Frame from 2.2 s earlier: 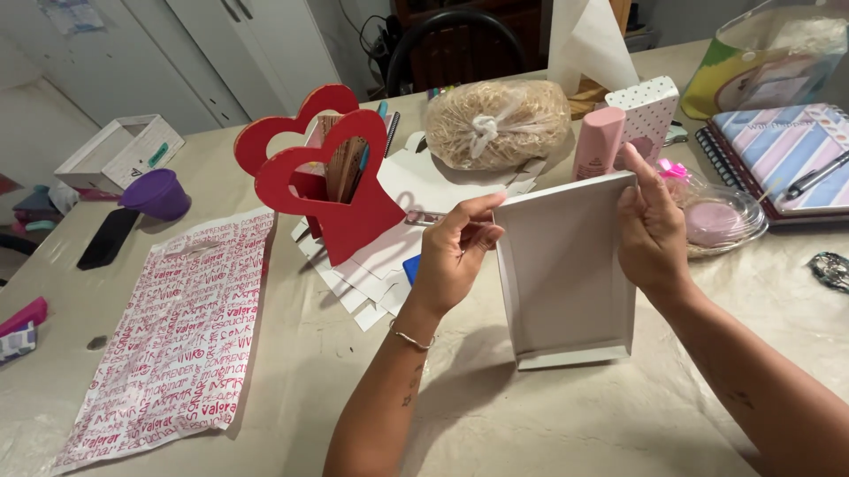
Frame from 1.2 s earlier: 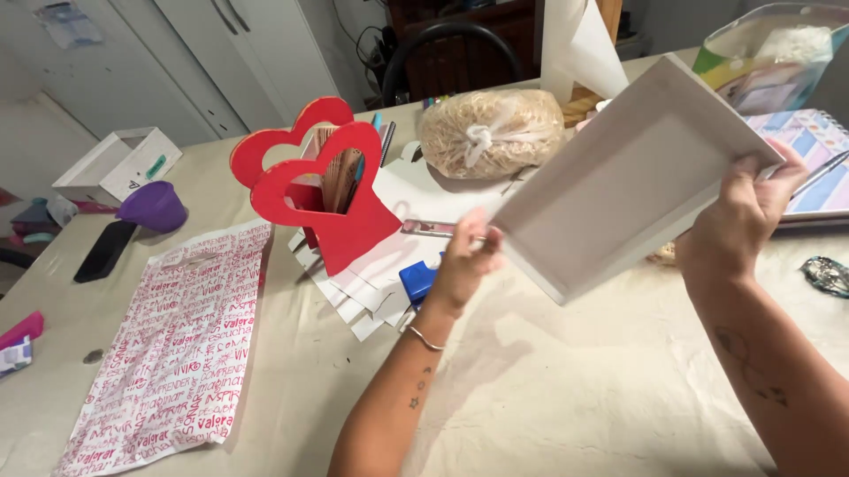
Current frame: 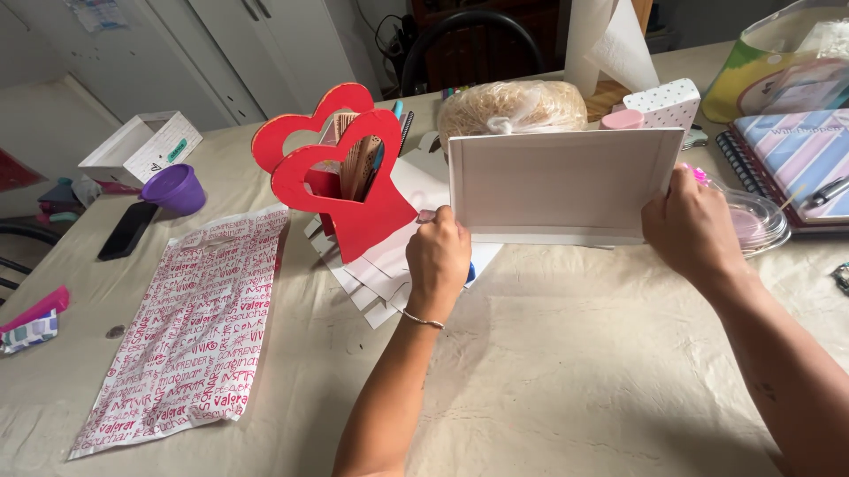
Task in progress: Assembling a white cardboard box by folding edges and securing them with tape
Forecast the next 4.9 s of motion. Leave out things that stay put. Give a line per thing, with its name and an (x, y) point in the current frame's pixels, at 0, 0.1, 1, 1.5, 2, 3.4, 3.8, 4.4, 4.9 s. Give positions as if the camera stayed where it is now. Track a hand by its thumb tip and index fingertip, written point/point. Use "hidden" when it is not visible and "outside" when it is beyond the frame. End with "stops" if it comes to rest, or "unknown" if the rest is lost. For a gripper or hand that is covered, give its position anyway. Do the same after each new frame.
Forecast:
white cardboard box tray: (562, 187) (558, 190) (553, 195) (559, 248) (558, 207) (557, 253) (611, 373) (616, 401) (582, 355)
left hand: (451, 224)/(449, 231) (444, 229)/(447, 235) (452, 215)/(447, 219) (467, 213)/(469, 204) (514, 220)/(510, 197) (500, 252)/(485, 197) (523, 290)/(503, 286) (503, 338)/(514, 315) (506, 272)/(513, 266)
right hand: (668, 195)/(672, 199) (665, 205)/(668, 199) (661, 192)/(667, 199) (602, 250)/(604, 208) (615, 202)/(604, 211) (610, 233)/(619, 185) (611, 260)/(604, 258) (571, 299)/(565, 290) (578, 268)/(579, 259)

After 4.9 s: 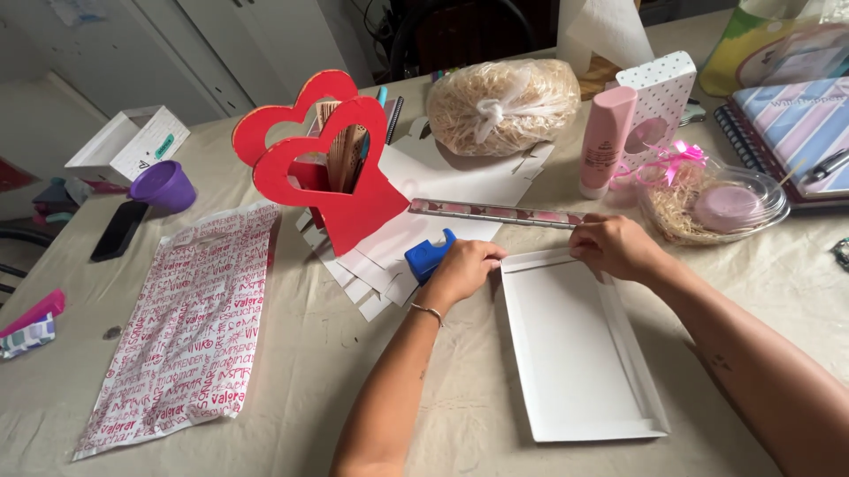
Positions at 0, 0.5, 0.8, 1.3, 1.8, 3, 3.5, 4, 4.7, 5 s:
white cardboard box tray: (578, 344) (578, 347) (579, 347) (576, 353) (580, 353) (598, 308) (594, 311) (575, 310) (581, 300) (584, 301)
left hand: (500, 263)/(507, 257) (500, 267)/(505, 254) (503, 265)/(508, 256) (509, 268)/(508, 265) (508, 262)/(512, 266) (532, 360)/(505, 250) (526, 366)/(513, 263) (589, 364)/(547, 257) (582, 356)/(556, 253) (584, 357)/(558, 254)
right hand: (574, 256)/(574, 246) (584, 260)/(586, 253) (588, 258)/(593, 254) (587, 263)/(593, 259) (584, 261)/(591, 260) (523, 258)/(502, 234) (598, 373)/(542, 266) (575, 369)/(538, 256) (650, 263)/(664, 250) (647, 253)/(661, 246)

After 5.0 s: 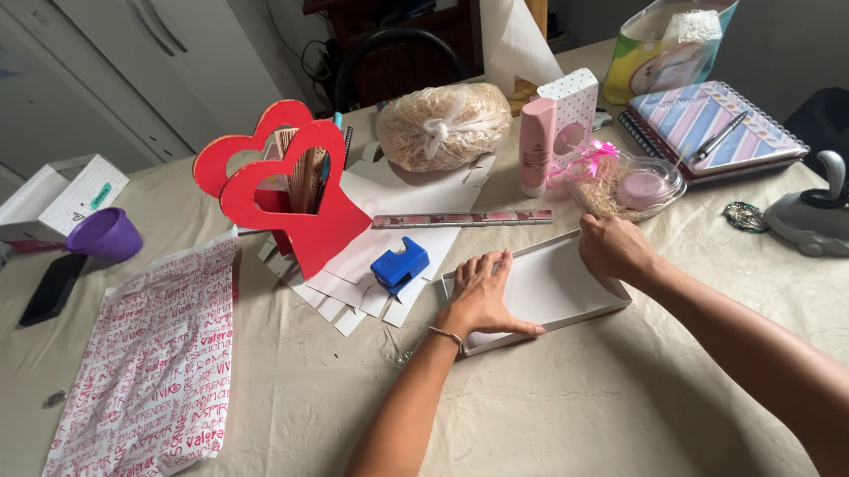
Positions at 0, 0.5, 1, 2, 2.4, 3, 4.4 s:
white cardboard box tray: (537, 290) (537, 290) (530, 290) (533, 290) (531, 295) (532, 295) (535, 310)
left hand: (544, 334)/(509, 250) (545, 333)/(508, 250) (545, 334)/(508, 251) (543, 334)/(513, 256) (546, 337)/(515, 258) (544, 337)/(516, 259) (488, 297)/(483, 295)
right hand: (583, 243)/(593, 236) (593, 261)/(599, 252) (610, 285)/(617, 277) (595, 320)/(603, 266) (596, 320)/(607, 285) (595, 316)/(605, 282) (574, 294)/(595, 266)

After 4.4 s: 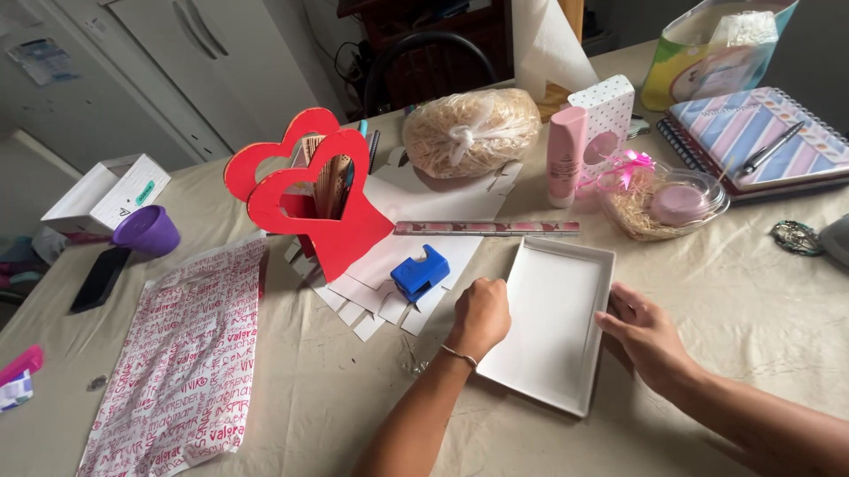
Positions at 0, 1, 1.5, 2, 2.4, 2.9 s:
white cardboard box tray: (549, 325) (609, 209) (613, 242) (630, 220) (582, 232) (542, 270)
pink patterned ruler: (487, 228) (487, 228) (487, 228) (486, 230) (483, 266) (427, 273)
blue tape dispenser: (419, 273) (419, 273) (380, 292) (394, 287) stops
left hand: (502, 308)/(498, 305) (513, 271)/(504, 251) (411, 284)/(420, 282) (564, 245)/(531, 221) (548, 336)/(511, 287) (473, 338)/(454, 310)
right hand: (589, 312)/(614, 283) (606, 247)/(594, 224) (605, 264)/(589, 273) (623, 248)/(611, 219) (606, 249)/(608, 207) (577, 279)/(573, 229)

